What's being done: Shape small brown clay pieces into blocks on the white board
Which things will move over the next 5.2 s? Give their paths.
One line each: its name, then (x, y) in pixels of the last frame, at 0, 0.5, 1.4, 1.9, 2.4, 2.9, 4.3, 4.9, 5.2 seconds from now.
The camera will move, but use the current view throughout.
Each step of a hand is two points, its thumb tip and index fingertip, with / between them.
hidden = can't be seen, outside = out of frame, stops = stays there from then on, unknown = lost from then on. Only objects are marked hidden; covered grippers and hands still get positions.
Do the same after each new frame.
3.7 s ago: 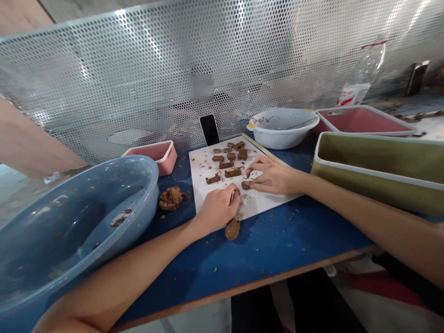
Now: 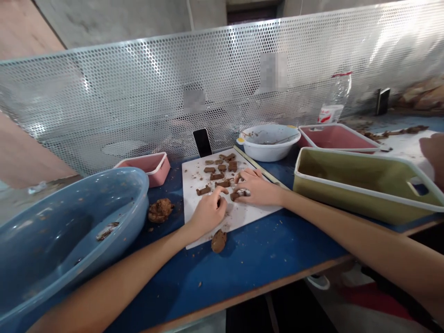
left hand: (222, 199)/(228, 195) (222, 204)/(228, 200) (224, 207)/(228, 204) (225, 207)/(229, 205) (224, 206)/(229, 202) (224, 205)/(229, 200) (226, 207)/(233, 196) (225, 206)/(230, 198) (224, 205)/(228, 196)
right hand: (235, 200)/(235, 197) (236, 199)/(237, 198) (246, 200)/(242, 200) stops

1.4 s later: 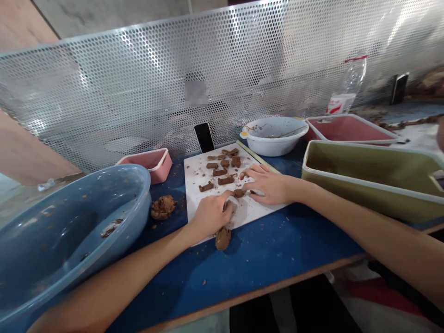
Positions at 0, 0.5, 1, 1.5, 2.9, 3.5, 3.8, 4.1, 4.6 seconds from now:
left hand: (227, 203)/(231, 200) (228, 203)/(232, 201) (227, 203)/(232, 198) (227, 201)/(232, 196) (229, 203)/(236, 192) (229, 202)/(233, 194) (228, 201)/(231, 192) (229, 202)/(234, 192) (227, 201)/(230, 189)

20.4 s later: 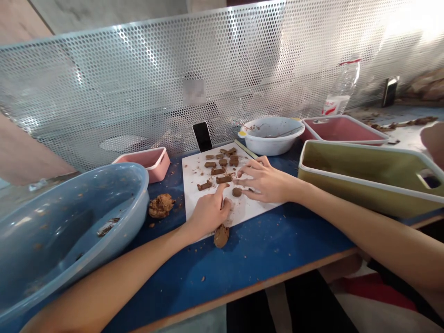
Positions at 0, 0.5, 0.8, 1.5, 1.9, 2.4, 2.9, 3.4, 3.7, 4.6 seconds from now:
right hand: (242, 192)/(237, 188) (242, 200)/(240, 201) (241, 194)/(238, 193) (243, 193)/(239, 192) (242, 197)/(236, 195) (242, 191)/(235, 186) (245, 195)/(241, 195) (244, 199)/(235, 197) (244, 192)/(239, 190) (243, 195)/(241, 194)

